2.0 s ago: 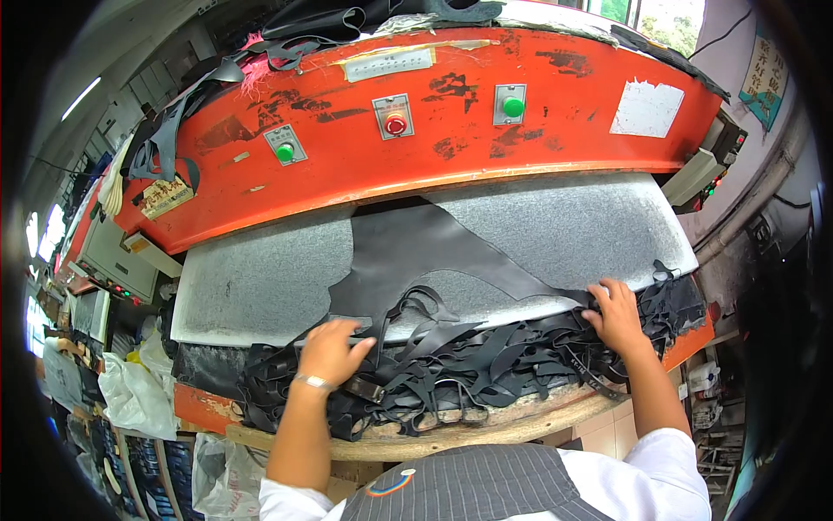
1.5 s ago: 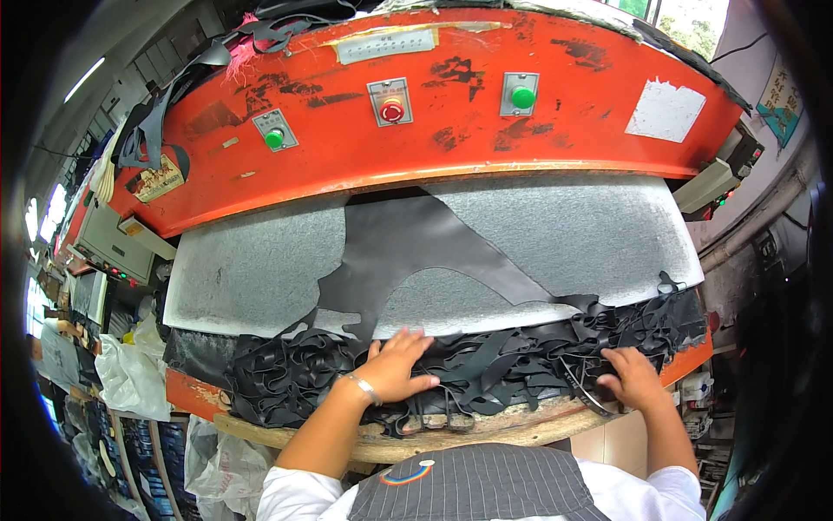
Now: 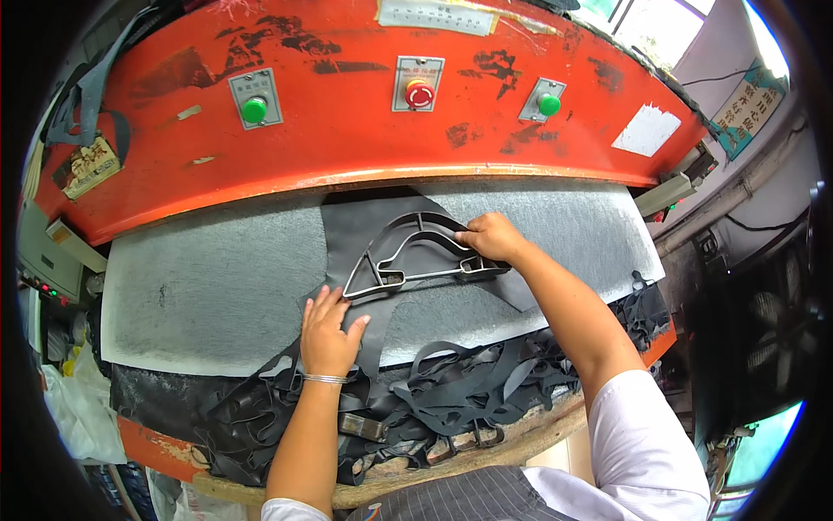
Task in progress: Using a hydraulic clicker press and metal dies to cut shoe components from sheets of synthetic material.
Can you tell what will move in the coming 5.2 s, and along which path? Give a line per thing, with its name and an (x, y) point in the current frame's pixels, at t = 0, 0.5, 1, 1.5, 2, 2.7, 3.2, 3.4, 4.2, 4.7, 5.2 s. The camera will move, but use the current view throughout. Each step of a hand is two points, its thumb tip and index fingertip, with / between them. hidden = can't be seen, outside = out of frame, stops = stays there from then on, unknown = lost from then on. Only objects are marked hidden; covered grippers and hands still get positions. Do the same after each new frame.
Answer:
black synthetic leather sheet: (371, 237) (370, 246) (367, 248) (367, 240) (369, 245) (373, 253) (374, 242) (373, 239) (359, 241) (360, 250) (355, 256)
left hand: (367, 321)/(346, 302) (351, 323)/(331, 296) (347, 318)/(341, 305) (345, 309)/(337, 296) (364, 320)/(354, 306) (362, 226)/(332, 214) (351, 229)/(340, 203) (359, 310)/(357, 274) (361, 364)/(344, 315) (352, 367)/(340, 319) (349, 382)/(334, 334)
right hand: (456, 237)/(471, 242) (454, 234)/(469, 242) (457, 229)/(470, 234) (494, 271)/(499, 240) (425, 272)/(434, 259) (451, 249)/(452, 216) (444, 245)/(446, 214) (440, 266)/(444, 234) (374, 226)/(415, 236) (415, 315)/(441, 280) (460, 296)/(439, 261)

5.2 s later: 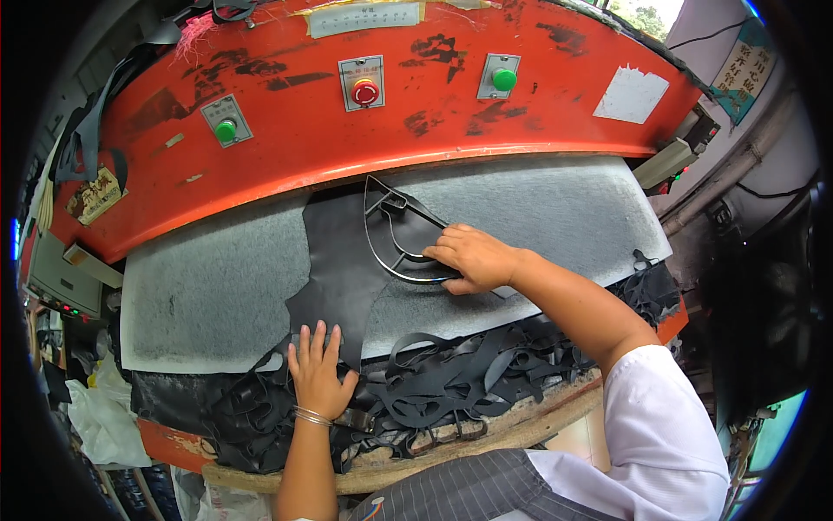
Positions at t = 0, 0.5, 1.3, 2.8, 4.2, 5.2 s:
black synthetic leather sheet: (349, 254) (341, 263) (328, 267) (328, 267) (328, 267) (350, 253)
large curved metal cutting die: (410, 237) (402, 232) (403, 227) (398, 236) hidden (400, 216)
sliding press table with grey cutting board: (404, 263) (404, 263) (404, 263) (404, 263) (385, 301) (373, 283)
left hand: (350, 374)/(334, 329) (342, 381)/(325, 336) (370, 300)/(347, 247) (391, 285)/(356, 255) (433, 422)/(422, 419) (385, 285)/(366, 257)
right hand: (451, 287)/(428, 253) (433, 275)/(415, 241) (462, 260)/(462, 220) (463, 262)/(462, 240) (496, 411)/(492, 395) (408, 240)/(414, 203)

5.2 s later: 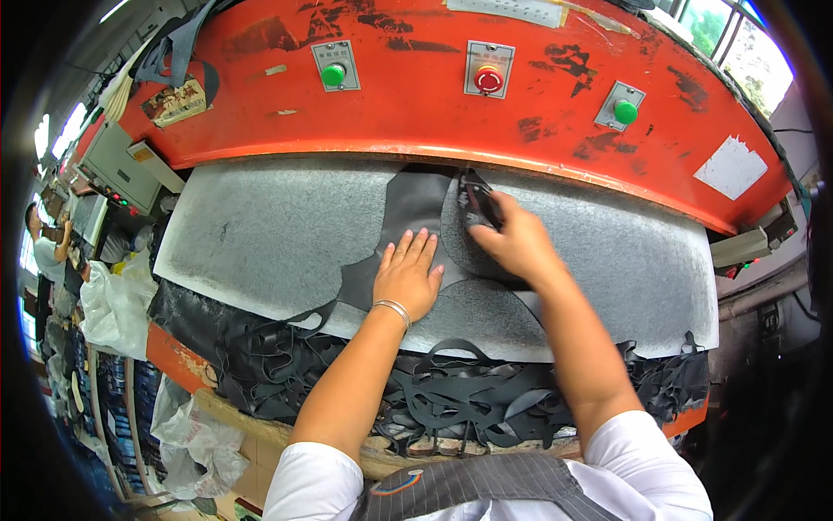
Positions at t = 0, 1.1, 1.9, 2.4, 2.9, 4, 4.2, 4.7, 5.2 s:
black synthetic leather sheet: (414, 228) (440, 253) (415, 268) (415, 261) (421, 272) (410, 291) (413, 290) (402, 260) (402, 260)
large curved metal cutting die: (479, 208) (577, 382) (572, 399) (598, 390) (657, 392) (411, 245) stops
left hand: (440, 270)/(431, 237) (447, 307)/(447, 266) (399, 218)/(386, 195) (412, 203)/(390, 176) (418, 246)/(423, 209) (385, 326)/(377, 301) (384, 322)/(379, 301) (351, 312)/(350, 296) (368, 319)/(365, 302)
right hand: (478, 234)/(494, 201) (572, 401)/(602, 363) (552, 322)/(574, 273) (572, 420)/(636, 381) (629, 448)/(695, 377) (457, 285)/(392, 263) (471, 281)/(406, 254) (446, 285)/(457, 246) (461, 278)/(466, 236)

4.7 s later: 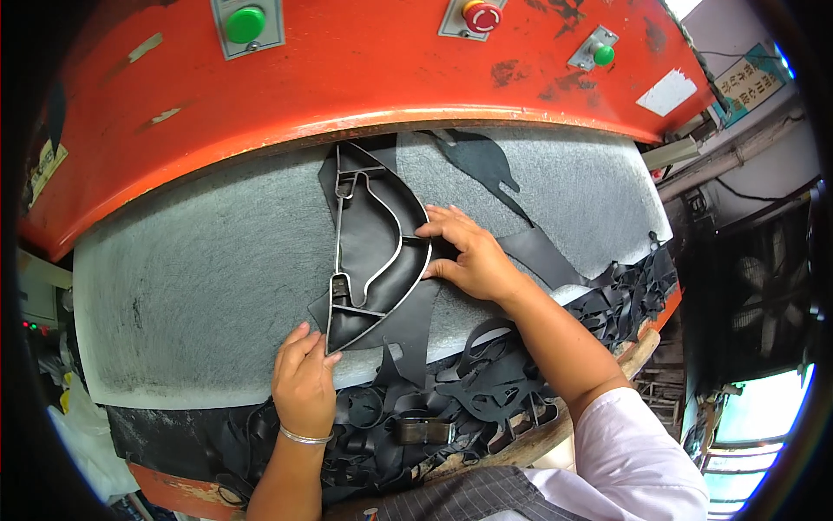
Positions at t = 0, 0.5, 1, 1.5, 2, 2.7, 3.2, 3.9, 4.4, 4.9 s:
large curved metal cutting die: (371, 247) (379, 244) (386, 243) (324, 245) (350, 251) (402, 258) (605, 359) (654, 342) (650, 346) (646, 350)
small bell-shaped metal cutting die: (523, 423) (523, 423) (523, 423) (523, 423) (523, 423) (523, 423) (523, 423) (523, 423) (523, 423) (496, 413)
curved black cut shoe piece: hidden hidden hidden hidden hidden hidden hidden (535, 451) outside hidden
left hand: (333, 355)/(324, 338) (358, 354)/(347, 338) (351, 360)/(343, 341) (280, 374)/(268, 358) (317, 363)/(307, 357) (381, 329)/(363, 314) (544, 404)/(527, 363) (522, 458)/(527, 452) outside outside
right hand: (423, 277)/(420, 229) (436, 262)/(426, 214) (436, 281)/(438, 230) (399, 263)/(408, 178) (365, 223)/(344, 196) (461, 292)/(436, 251) (597, 381)/(597, 354) (642, 334)/(642, 315) (574, 327)/(574, 297) (478, 396)/(459, 355)

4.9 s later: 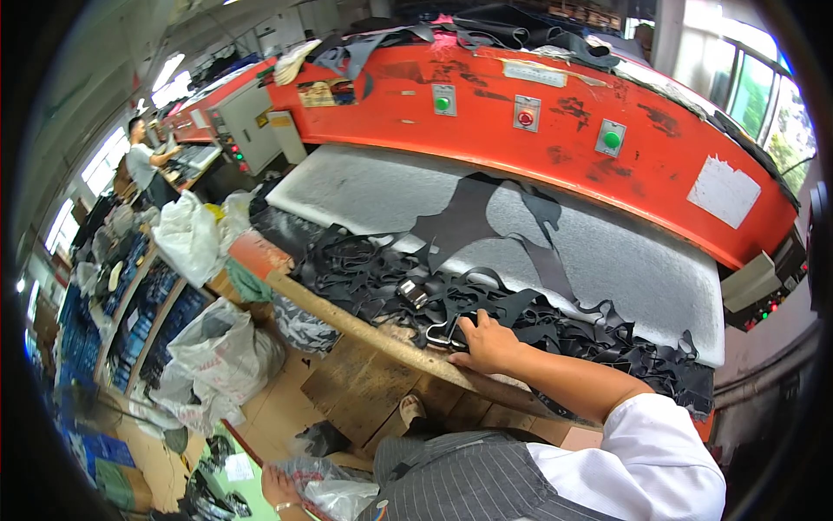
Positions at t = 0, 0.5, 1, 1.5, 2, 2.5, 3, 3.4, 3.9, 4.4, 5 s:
black synthetic leather sheet: (458, 221) (458, 221) (458, 221) (458, 221) (458, 221) (458, 221) (458, 221) (458, 221) (458, 221) (463, 207) (459, 189)
small bell-shaped metal cutting die: (449, 336) (451, 276) (430, 224) (435, 232) (434, 231) (425, 217) (425, 217) (425, 217) (425, 217) (426, 226) (466, 217)
sliding press table with grey cutting board: (501, 241) (501, 241) (501, 241) (501, 241) (501, 241) (501, 241) (501, 241) (501, 241) (467, 254) (466, 246) (466, 246)
left hand: (266, 471)/(266, 462) (426, 278)/(427, 247) (407, 251)/(408, 239) (406, 253)/(407, 245) (400, 251)/(406, 236) (393, 240)/(395, 221) (390, 159)/(386, 168) (389, 343)/(382, 345) (393, 340)/(388, 339) (426, 286)/(429, 264) (430, 263)/(432, 234)
right hand: (454, 360)/(465, 323) (483, 321)/(492, 276) (441, 263)/(466, 226) (457, 286)/(467, 257) (451, 281)/(463, 255) (520, 235)/(546, 212) (665, 181)/(699, 183) (465, 345)/(476, 313) (423, 365)/(429, 347) (437, 256)/(439, 224) (470, 263)/(502, 218)

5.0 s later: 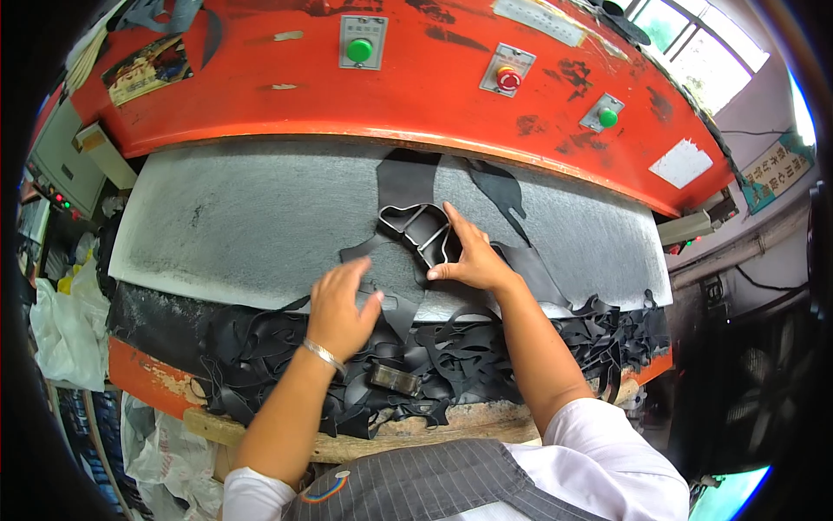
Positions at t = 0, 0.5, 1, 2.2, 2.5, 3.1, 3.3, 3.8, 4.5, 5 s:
small bell-shaped metal cutting die: (419, 234) (398, 229) (450, 252) hidden hidden (527, 182) (443, 199) (411, 214) (395, 220) (401, 228)
left hand: (377, 300)/(365, 259) (352, 254)/(345, 209) (406, 274)/(388, 235) (418, 361)/(406, 343) (381, 373)/(367, 360) (375, 513)/(377, 515) outside/(281, 520) (303, 261)/(301, 239) (350, 253)/(346, 206) (331, 182)/(330, 168)
right hand: (426, 280)/(445, 205) (416, 280)/(432, 201) (470, 287)/(472, 222) unknown

